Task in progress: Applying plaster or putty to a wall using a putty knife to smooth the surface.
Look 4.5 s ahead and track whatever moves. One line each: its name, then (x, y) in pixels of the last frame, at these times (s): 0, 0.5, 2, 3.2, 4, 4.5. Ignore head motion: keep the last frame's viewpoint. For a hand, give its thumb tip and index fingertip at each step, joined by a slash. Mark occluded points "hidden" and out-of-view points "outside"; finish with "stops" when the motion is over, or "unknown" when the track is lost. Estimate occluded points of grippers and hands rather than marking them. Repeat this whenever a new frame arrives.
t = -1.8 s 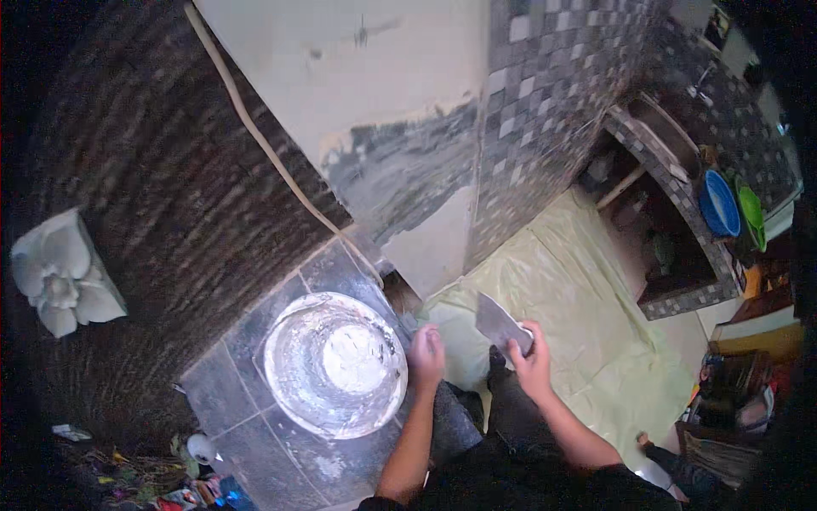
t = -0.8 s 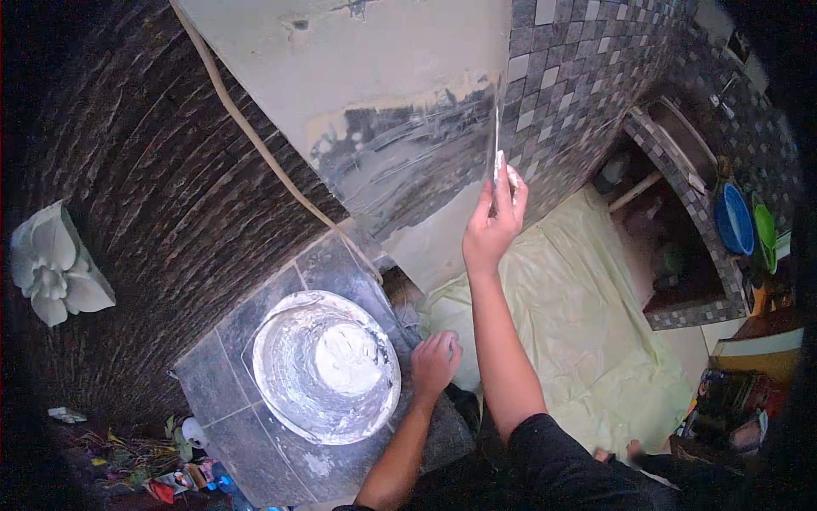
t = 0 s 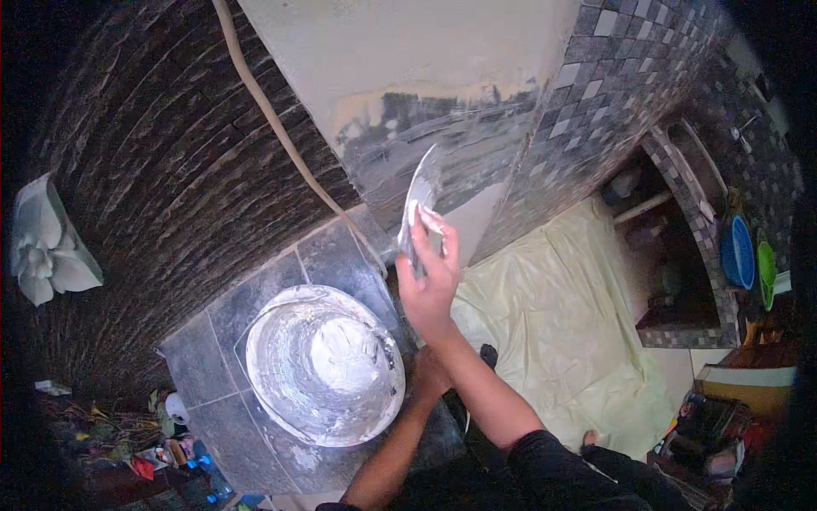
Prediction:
wide plaster-coated putty scraper: (419, 204) (377, 269) (409, 246) (496, 281) (489, 317) (479, 311)
left hand: (460, 358)/(454, 345) (453, 350)/(449, 343) (470, 348)/(462, 339) (465, 352)/(462, 343) (493, 359)/(481, 340) (460, 350)/(465, 341)
right hand: (408, 255)/(412, 210) (397, 317)/(391, 280) (423, 259)/(425, 247) (503, 299)/(510, 286) (492, 350)/(490, 339) (501, 354)/(527, 299)

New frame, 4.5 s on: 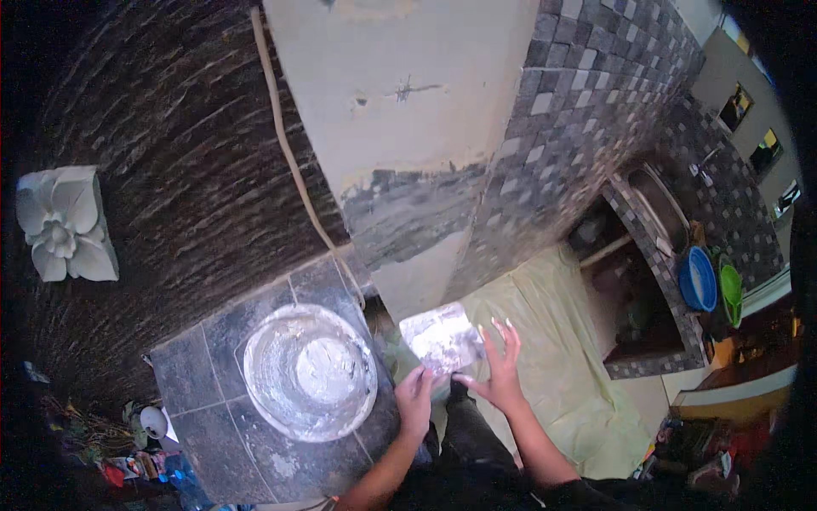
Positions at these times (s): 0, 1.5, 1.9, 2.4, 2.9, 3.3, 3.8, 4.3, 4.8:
wide plaster-coated putty scraper: (442, 339) (455, 225) (455, 249) (455, 221) (441, 258) (425, 233) (444, 276) (409, 236) (417, 263)
left hand: (426, 371)/(430, 365) (413, 360)/(412, 353) stops
right hand: (460, 375)/(481, 328) (469, 230)/(466, 222) (467, 256)/(466, 253) (471, 228)/(465, 221) (458, 262)/(456, 255) (442, 241)/(440, 238) (459, 285)/(457, 278) (428, 246)/(426, 241) (433, 266)/(433, 262)

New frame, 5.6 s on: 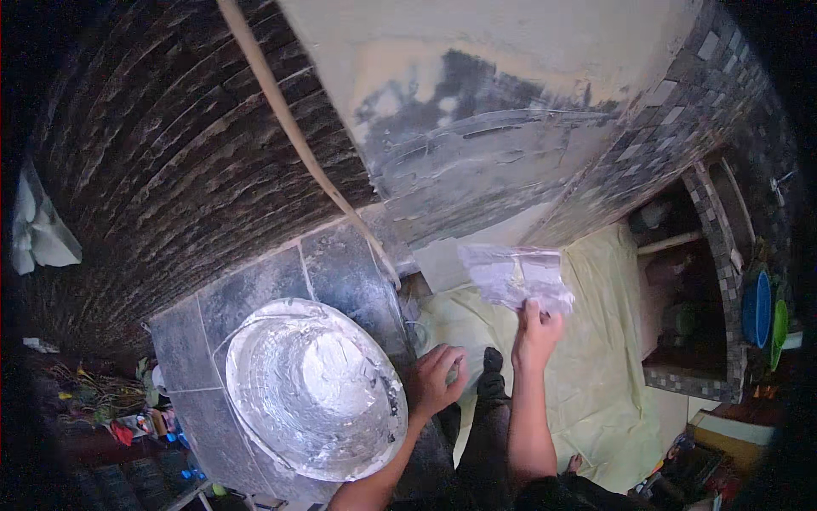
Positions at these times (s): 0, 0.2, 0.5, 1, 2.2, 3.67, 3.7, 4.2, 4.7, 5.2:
wide plaster-coated putty scraper: (517, 277) (514, 305) (515, 315) (510, 330) (484, 298) (430, 240) (432, 239) (479, 232) (565, 179) (547, 210)
left hand: (459, 361)/(459, 352) (485, 383)/(481, 357) (512, 384)/(512, 363) (484, 376)/(488, 367) (465, 383)/(468, 378) (473, 380)/(474, 369) (473, 379)/(474, 369) (471, 379)/(471, 371) (466, 386)/(468, 374) (463, 387)/(464, 377)
right hand: (526, 298)/(529, 291) (524, 333)/(532, 328) (530, 349)/(526, 349) (529, 350)/(530, 329) (506, 304)/(511, 299) (441, 282)/(457, 270) (444, 282)/(460, 269) (506, 247)/(516, 240) (583, 179)/(587, 173) (570, 218)/(576, 217)

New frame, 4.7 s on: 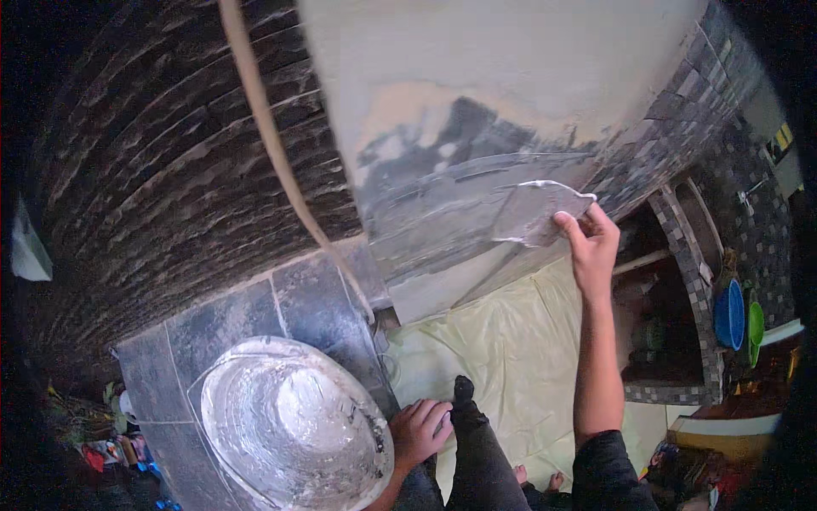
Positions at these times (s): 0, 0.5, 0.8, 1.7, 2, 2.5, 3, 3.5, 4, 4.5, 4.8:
wide plaster-coated putty scraper: (540, 213) (524, 244) (549, 205) (539, 226) (508, 208) (510, 274) (484, 229) (525, 222) (540, 290) (550, 252) (552, 251)
right hand: (557, 212)/(561, 207) (547, 251)/(552, 250) (569, 207)/(573, 202) (514, 274)/(518, 279) (486, 246)/(481, 245) (488, 319)/(492, 314) (463, 263)/(457, 262) (484, 279)/(503, 276) (524, 309)/(538, 295) (546, 285)/(559, 262) (546, 284)/(560, 260)

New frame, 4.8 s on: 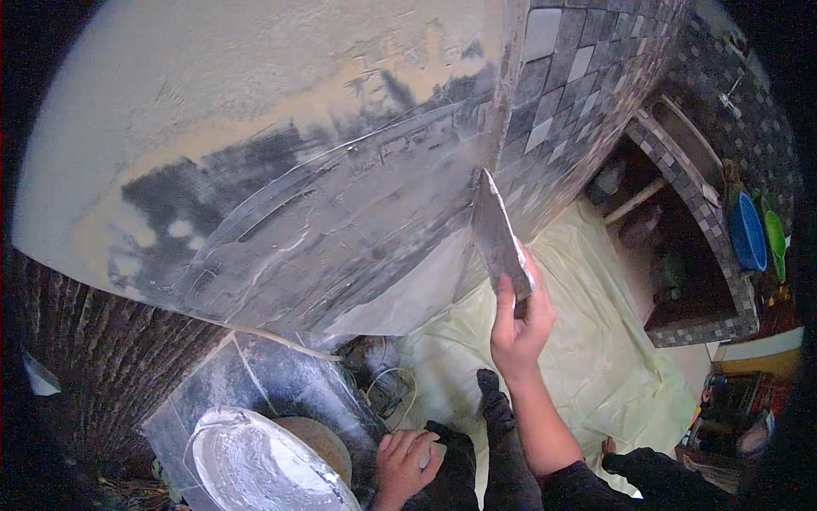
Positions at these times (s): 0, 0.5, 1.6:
wide plaster-coated putty scraper: (500, 238) (424, 298) (338, 370)
right hand: (505, 280)/(512, 247) (428, 338)/(430, 308) (373, 407)/(343, 384)

